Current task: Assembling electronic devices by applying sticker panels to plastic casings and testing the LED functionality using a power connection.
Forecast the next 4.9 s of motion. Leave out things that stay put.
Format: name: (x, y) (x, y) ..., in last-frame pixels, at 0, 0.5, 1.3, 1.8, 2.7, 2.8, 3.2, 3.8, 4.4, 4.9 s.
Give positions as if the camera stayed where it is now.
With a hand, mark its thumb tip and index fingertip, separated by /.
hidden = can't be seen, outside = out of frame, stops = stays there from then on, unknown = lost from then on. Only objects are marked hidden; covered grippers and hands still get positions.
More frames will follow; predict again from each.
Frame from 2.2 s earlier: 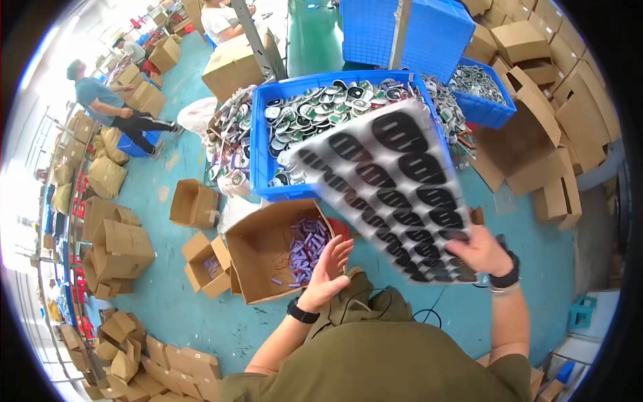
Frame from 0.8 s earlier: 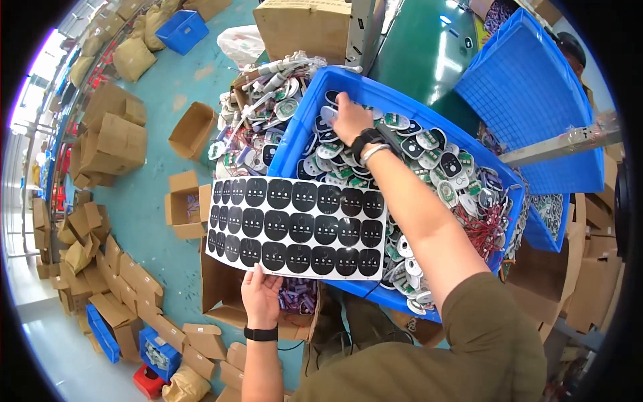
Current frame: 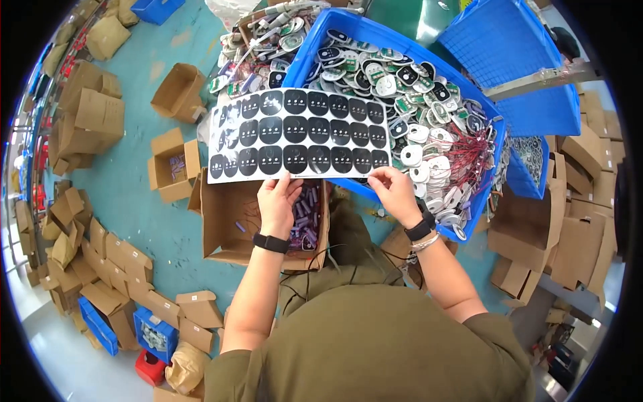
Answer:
sheet of black stickers: (295, 132) (267, 137) (334, 137) (336, 137) (418, 179) (404, 184) (385, 178) (402, 201) (421, 209) (418, 206)
black oval sticker panel: (380, 161) (321, 208) (416, 173) (424, 181) (449, 246) (431, 245) (431, 232) (423, 254) (425, 247) (429, 248)
left hand: (284, 172)/(286, 170) (215, 133)/(214, 120) (347, 113)/(347, 98) (334, 173)/(339, 176) (380, 188)/(391, 194) (384, 206)/(394, 210) (384, 203)/(388, 202) (401, 250)/(409, 249) (401, 251)/(409, 252) (406, 244)/(407, 247)
right hand: (371, 180)/(372, 177) (365, 108)/(369, 93) (377, 169)/(373, 165) (384, 178)/(376, 174) (445, 251)/(436, 241) (428, 248)/(419, 239) (429, 257)/(420, 249) (425, 270)/(420, 261) (429, 267)/(423, 258) (446, 258)/(457, 257)

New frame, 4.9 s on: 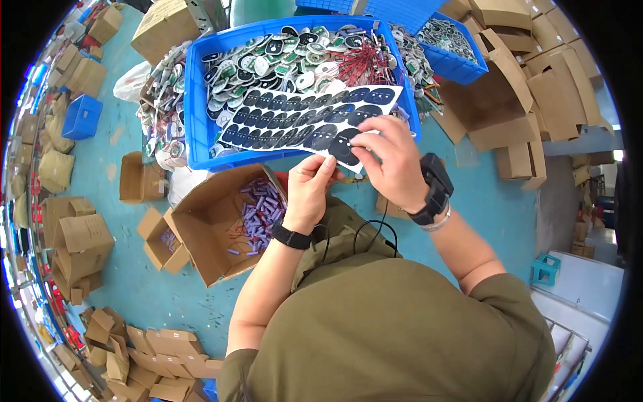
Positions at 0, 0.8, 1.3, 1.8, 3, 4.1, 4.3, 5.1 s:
sheet of black stickers: (306, 120) (298, 123) (303, 121) (309, 121) (289, 121) (296, 124) stops
black oval sticker panel: (347, 147) (346, 150) (346, 146) (345, 144) (326, 147) (321, 155) stops
left hand: (330, 160)/(336, 163) (330, 158)/(336, 157) (330, 158)/(335, 160) (330, 157)/(334, 160) (318, 155)/(318, 151) (326, 157)/(323, 156) (325, 159)/(324, 158) (328, 152)/(331, 149)
right hand: (364, 142)/(371, 133) (349, 166)/(351, 151) (376, 160)/(377, 152) (352, 165)/(349, 160) (335, 164)/(332, 157) (336, 156)/(337, 155) (337, 159)/(336, 154) (339, 163)/(339, 151)

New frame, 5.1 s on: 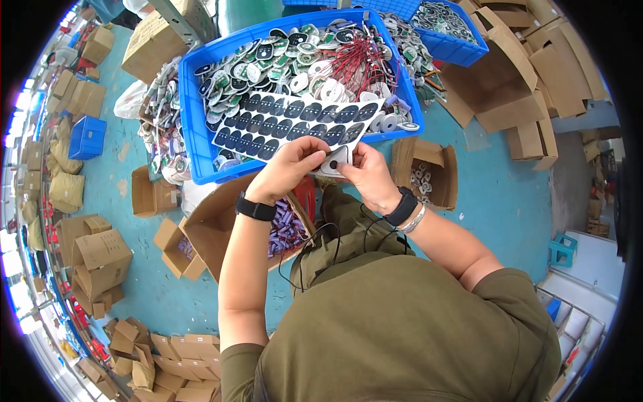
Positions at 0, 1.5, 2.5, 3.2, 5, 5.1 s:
sheet of black stickers: (293, 127) (221, 36) (199, 75) stops
black oval sticker panel: (315, 158) (244, 239) (232, 222) (258, 139) (312, 93) (319, 87)
left hand: (324, 156)/(328, 152) (235, 249)/(235, 243) (226, 232)/(226, 228) (276, 151)/(265, 150) (255, 100)/(245, 91) (262, 88)/(245, 80)
right hand: (338, 166)/(337, 153) (333, 5)/outside (262, 18)/(268, 15) (280, 139)/(280, 126) (319, 109)/(318, 99) (324, 103)/(325, 95)

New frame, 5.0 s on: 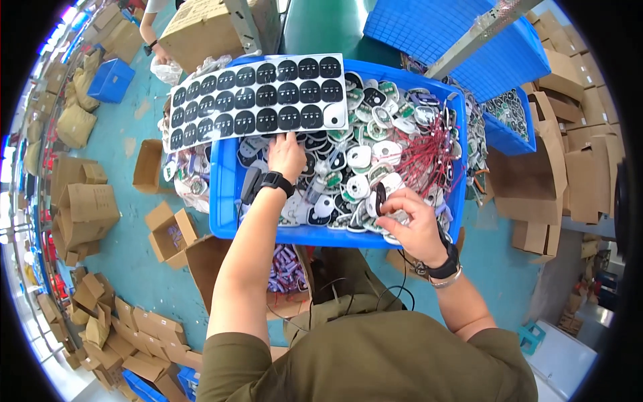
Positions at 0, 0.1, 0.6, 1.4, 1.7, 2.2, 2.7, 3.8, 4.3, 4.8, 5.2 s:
black oval sticker panel: (380, 199) (386, 188) (375, 183) (283, 346) (277, 378) (262, 398) outside outside stops
white oval casing with green circuit board: hidden hidden (312, 153) (304, 350) (253, 361) (257, 387) (260, 391) (264, 398) (267, 401) stops
left hand: (304, 146)/(296, 130) (315, 134)/(300, 115) (326, 167)/(306, 137) (283, 341)/(305, 332) (217, 353)/(241, 343) (212, 381)/(239, 365) (211, 385)/(244, 370) (217, 392)/(252, 380) (221, 396)/(256, 384) (223, 400)/(258, 391) (223, 399)/(255, 393)
right hand: (379, 221)/(383, 210) (385, 211)/(389, 202) (374, 200)/(375, 191) (294, 357)/(295, 358) (295, 385)/(294, 390) (290, 401)/outside outside outside outside stops

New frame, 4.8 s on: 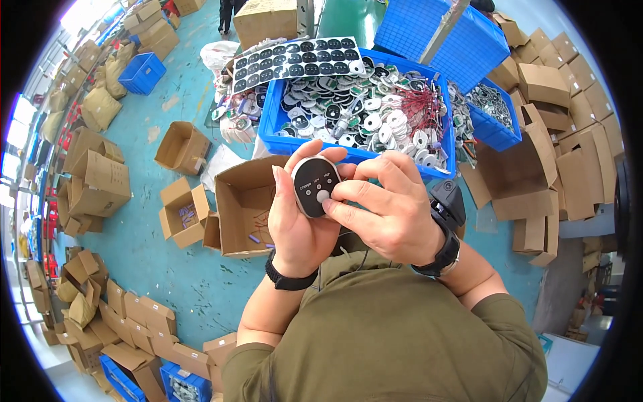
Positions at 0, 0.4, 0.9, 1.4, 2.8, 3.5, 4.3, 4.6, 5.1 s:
white oval casing with green circuit board: (315, 186) (317, 183) (323, 175) (351, 167) (272, 286) (271, 285) (226, 206) (260, 186) (317, 197)
left hand: (267, 171)/(315, 142) (268, 168)/(313, 141) (287, 155)/(326, 144) (351, 169)/(347, 160) (265, 288)/(268, 285) (265, 288)/(269, 284) (219, 214)/(214, 200) (246, 194)/(244, 175) (300, 183)/(302, 171)
right hand: (351, 213)/(340, 203) (351, 211)/(340, 198) (359, 215)/(350, 198) (366, 165)/(360, 164) (269, 207)/(270, 206) (269, 204)/(270, 203) (251, 199)/(246, 193) (281, 188)/(278, 180) (333, 182)/(324, 168)

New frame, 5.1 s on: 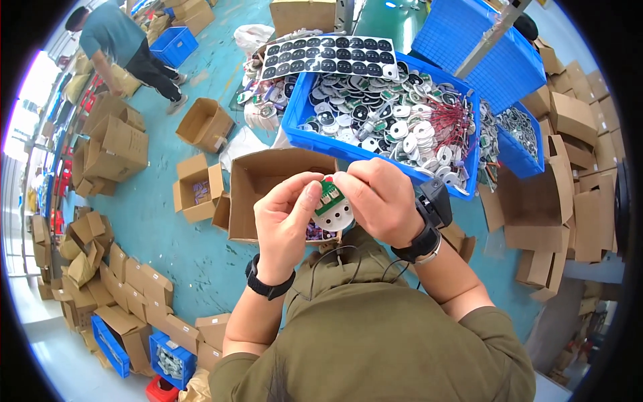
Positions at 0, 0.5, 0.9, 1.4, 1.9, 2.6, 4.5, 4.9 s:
white oval casing with green circuit board: (330, 204) (329, 196) (324, 166) (327, 168) (330, 165) (331, 166) (376, 141) (368, 191)
white LED casing with red wires: hidden hidden hidden hidden hidden hidden (393, 126) (381, 169)
left hand: (315, 188)/(319, 175) (321, 183)/(320, 170) (303, 171)/(307, 152) (311, 175)/(314, 157) (320, 175)/(317, 155) (322, 181)/(315, 156) (363, 132)/(372, 129) (359, 180)/(366, 179)
right hand: (348, 192)/(341, 177) (345, 181)/(347, 176) (342, 187)/(342, 181) (344, 181)/(346, 176) (350, 177)/(355, 173) (349, 180)/(352, 175) (408, 143)/(400, 127) (430, 115)/(411, 115)

